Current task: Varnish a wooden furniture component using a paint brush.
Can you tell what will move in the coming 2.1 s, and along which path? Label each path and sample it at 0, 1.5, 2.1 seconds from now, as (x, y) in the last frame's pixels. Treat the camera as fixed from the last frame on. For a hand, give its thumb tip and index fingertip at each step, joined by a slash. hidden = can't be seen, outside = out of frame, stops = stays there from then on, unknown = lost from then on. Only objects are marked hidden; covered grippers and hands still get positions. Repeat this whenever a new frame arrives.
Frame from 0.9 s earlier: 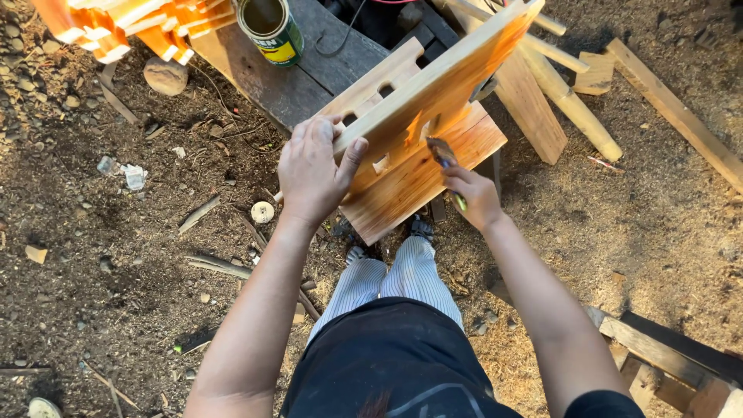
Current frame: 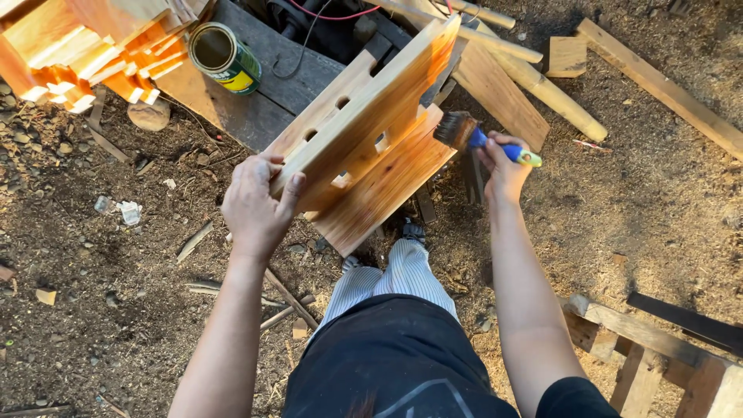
large wooden panel with cutouts: (366, 118) (348, 156) (359, 138)
paint brush with blue handle: (482, 139) (478, 125) (475, 150)
left hand: (301, 171)/(279, 169) (229, 215)/(237, 220) (245, 219)/(256, 220)
right hand: (490, 142)/(501, 141) (499, 120)/(494, 121) (488, 141)/(489, 140)

